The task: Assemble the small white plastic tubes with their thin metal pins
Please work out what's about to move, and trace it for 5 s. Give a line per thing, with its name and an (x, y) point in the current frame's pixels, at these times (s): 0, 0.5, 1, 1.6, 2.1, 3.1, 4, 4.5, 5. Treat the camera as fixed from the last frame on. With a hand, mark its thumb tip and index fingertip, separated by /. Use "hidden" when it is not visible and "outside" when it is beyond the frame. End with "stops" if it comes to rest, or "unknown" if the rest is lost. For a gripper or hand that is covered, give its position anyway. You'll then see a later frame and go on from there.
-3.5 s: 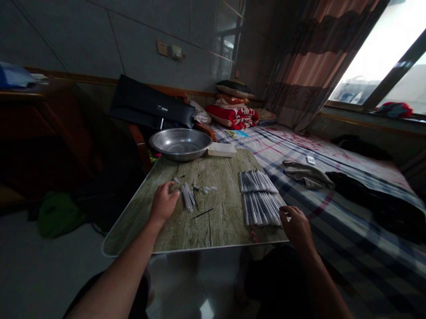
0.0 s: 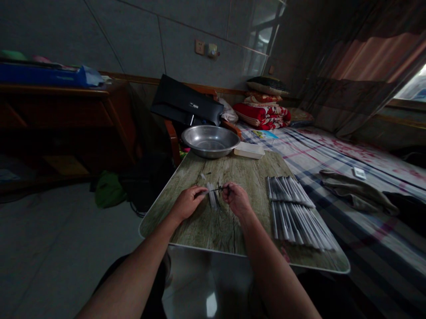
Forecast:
left hand: (204, 196)/(210, 192) (209, 195)/(212, 181) (203, 188)/(200, 173) (204, 189)/(201, 176) (207, 191)/(208, 181) (211, 198)/(211, 200) stops
right hand: (230, 186)/(226, 187) (221, 190)/(220, 184) (229, 188)/(226, 184) (225, 191)/(222, 187) (224, 192)/(223, 189) (215, 195)/(216, 191) (215, 192)/(215, 191) unknown

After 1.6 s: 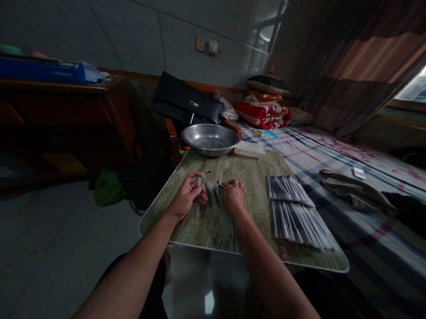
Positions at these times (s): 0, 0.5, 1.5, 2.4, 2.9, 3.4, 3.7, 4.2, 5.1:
white plastic pen tube: (198, 197) (200, 191) (204, 194) (205, 196) (206, 195) (206, 194) (207, 195) (207, 195) (195, 195)
left hand: (204, 188)/(201, 175) (206, 190)/(208, 179) (210, 197)/(211, 199) (210, 198)/(213, 200) (210, 199)/(213, 200) (210, 198)/(213, 200) (210, 199)/(213, 200) (210, 199)/(213, 199) (199, 181)/(200, 182)
right hand: (225, 190)/(222, 186) (224, 191)/(222, 188) (215, 194)/(216, 190) (215, 191)/(215, 190) unknown

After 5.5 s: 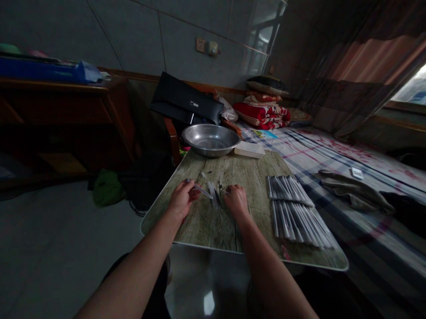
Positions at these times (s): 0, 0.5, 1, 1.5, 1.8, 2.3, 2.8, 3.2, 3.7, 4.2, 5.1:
white plastic pen tube: (200, 190) (194, 182) (199, 182) (202, 184) (204, 183) (204, 184) (204, 184) (202, 185) (242, 194) (301, 222) hidden
left hand: (195, 181)/(193, 183) (190, 177)/(186, 180) (194, 177)/(189, 178) (197, 178)/(191, 179) (204, 179)/(201, 180) (203, 180)/(202, 182) (205, 182)/(202, 183) (204, 182)/(201, 183) (198, 179)/(203, 179) (207, 182)/(206, 181) (200, 179)/(199, 178)
right hand: (228, 195)/(226, 193) (219, 190)/(218, 191) (222, 186)/(223, 189) (220, 187)/(220, 189) (216, 191)/(214, 189) (219, 190)/(219, 191) (217, 192)/(219, 192) (214, 192)/(215, 193) (249, 209)/(247, 208) (309, 233)/(305, 226) (246, 192)/(242, 192)

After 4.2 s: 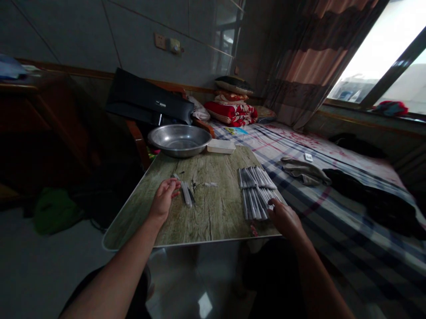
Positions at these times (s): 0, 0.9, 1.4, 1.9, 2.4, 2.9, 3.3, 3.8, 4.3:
white plastic pen tube: hidden hidden hidden hidden hidden (183, 192) (182, 190) (173, 194) (180, 190)
left hand: (176, 182)/(176, 182) (169, 180)/(169, 180) (163, 178)/(165, 180) (165, 179)/(167, 180) (166, 179)/(167, 180) (178, 184)/(175, 182) (184, 184)/(181, 183) (178, 183)/(178, 181) (189, 187)/(192, 183)
right hand: (271, 210)/(268, 205) (217, 186)/(214, 187) (198, 186)/(193, 181) (195, 191)/(194, 188) (192, 197)/(192, 192) (188, 199)/(191, 196) (191, 194)/(192, 194) (198, 190)/(201, 191) (202, 178)/(203, 180)

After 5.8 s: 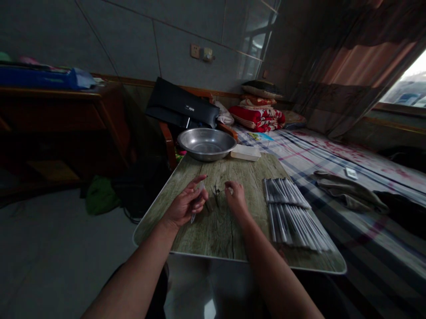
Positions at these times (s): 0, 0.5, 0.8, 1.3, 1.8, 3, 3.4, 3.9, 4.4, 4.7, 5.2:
white plastic pen tube: (197, 203) (198, 204) (201, 198) (204, 198) (204, 199) (205, 199) (205, 199) (205, 199) (200, 194) (189, 199) (189, 200)
left hand: (201, 191)/(205, 178) (205, 191)/(208, 182) (213, 198)/(212, 196) (211, 200)/(214, 197) (210, 201)/(213, 200) (210, 201)/(214, 200) (209, 201)/(213, 199) (209, 202)/(213, 200) (207, 193)/(208, 192) (194, 184)/(194, 185) (193, 187)/(196, 186)
right hand: (226, 190)/(223, 185) (221, 196)/(217, 196) (222, 191)/(223, 188) (216, 196)/(215, 195) (215, 197)/(215, 198) (214, 196)/(216, 201) (214, 198)/(214, 198) (215, 197)/(216, 200) (237, 183)/(233, 186) (247, 182)/(248, 178) (230, 194)/(228, 194)

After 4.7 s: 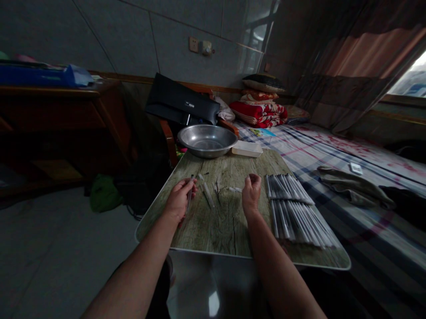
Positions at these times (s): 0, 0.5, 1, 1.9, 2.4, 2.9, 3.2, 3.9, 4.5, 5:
white plastic pen tube: (190, 196) (190, 197) (198, 194) (201, 184) (207, 190) (210, 198) (212, 197) (212, 198) (210, 191) (258, 206)
left hand: (195, 181)/(195, 182) (194, 184)/(197, 183) (195, 182)/(194, 182) (195, 183)/(185, 184) (201, 190)/(201, 190) (210, 200)/(214, 204) (212, 198)/(216, 201) (213, 199)/(216, 200) (209, 192)/(207, 187) (205, 188)/(200, 180)
right hand: (249, 178)/(249, 174) (231, 191)/(230, 190) (230, 181)/(229, 176) (223, 186)/(225, 186) (222, 191)/(225, 190) (222, 190)/(220, 190) (223, 189)/(222, 189) (222, 189)/(221, 190) (222, 193)/(219, 191) (279, 223)/(277, 223)

